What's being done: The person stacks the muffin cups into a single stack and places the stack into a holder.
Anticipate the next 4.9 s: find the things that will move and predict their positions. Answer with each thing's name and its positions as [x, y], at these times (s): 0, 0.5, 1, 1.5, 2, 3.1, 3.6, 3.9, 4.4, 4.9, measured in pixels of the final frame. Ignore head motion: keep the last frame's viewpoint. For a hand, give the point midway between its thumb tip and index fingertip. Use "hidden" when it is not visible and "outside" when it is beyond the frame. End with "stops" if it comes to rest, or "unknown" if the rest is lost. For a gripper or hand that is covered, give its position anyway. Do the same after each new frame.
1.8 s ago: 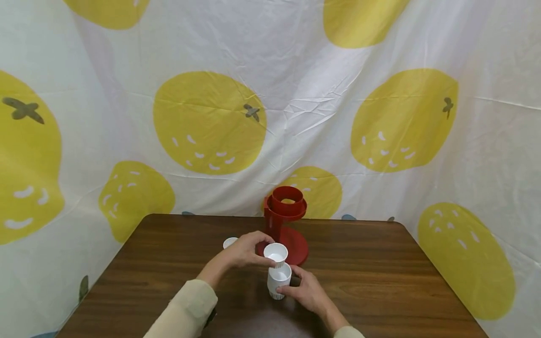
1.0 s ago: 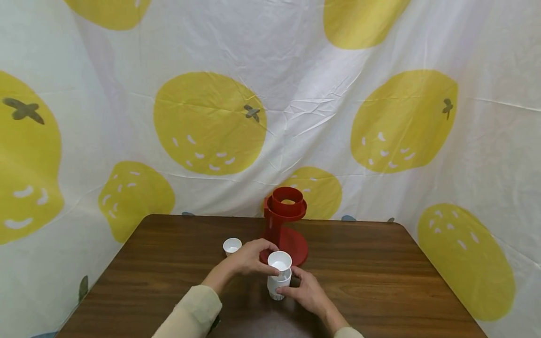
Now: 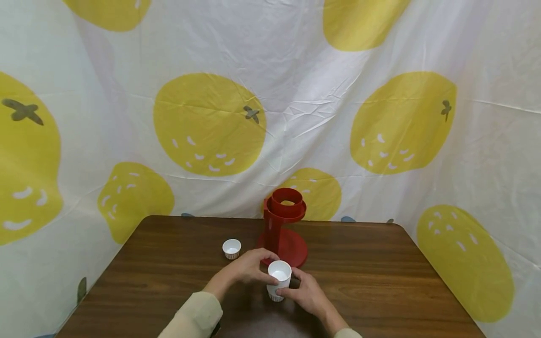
left hand: [282, 266] [281, 268] [275, 265] [264, 258] [250, 250] [238, 240] [238, 242] unknown

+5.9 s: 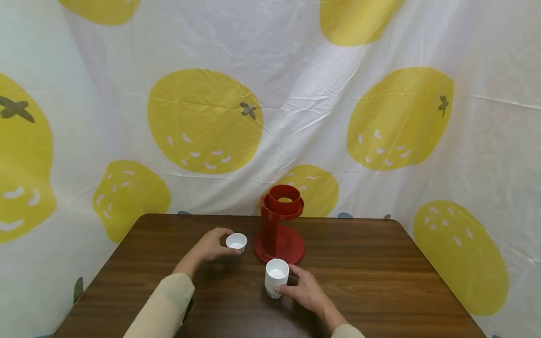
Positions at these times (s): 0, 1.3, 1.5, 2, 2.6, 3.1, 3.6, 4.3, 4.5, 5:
white paper muffin cup: [237, 243] [256, 245] [260, 245] [269, 249] [275, 256] [276, 262] [278, 265] stops
left hand: [241, 239] [260, 241] [264, 241] [272, 245] [278, 252] [279, 257] [280, 260] [279, 265] stops

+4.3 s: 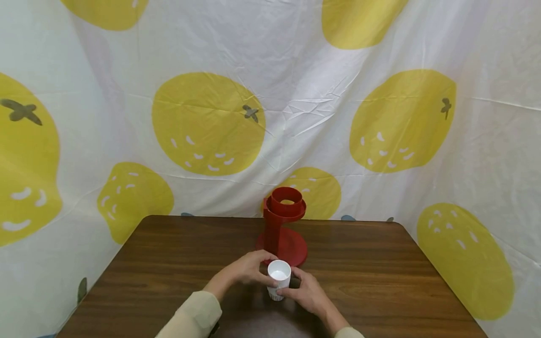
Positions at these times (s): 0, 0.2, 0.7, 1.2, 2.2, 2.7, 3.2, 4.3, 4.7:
white paper muffin cup: [279, 271] [279, 272] [279, 271] [280, 271] [279, 253] [280, 232] [283, 203] [292, 161] [292, 165]
stack of white muffin cups: [278, 283] [278, 283] [278, 282] [279, 281] [278, 263] [280, 242] [282, 215] [290, 173] [290, 176]
left hand: [281, 267] [281, 268] [279, 271] [278, 271] [277, 257] [279, 237] [281, 214] [289, 172] [288, 175]
right hand: [282, 273] [282, 272] [282, 272] [284, 272] [284, 256] [285, 236] [287, 211] [294, 170] [292, 174]

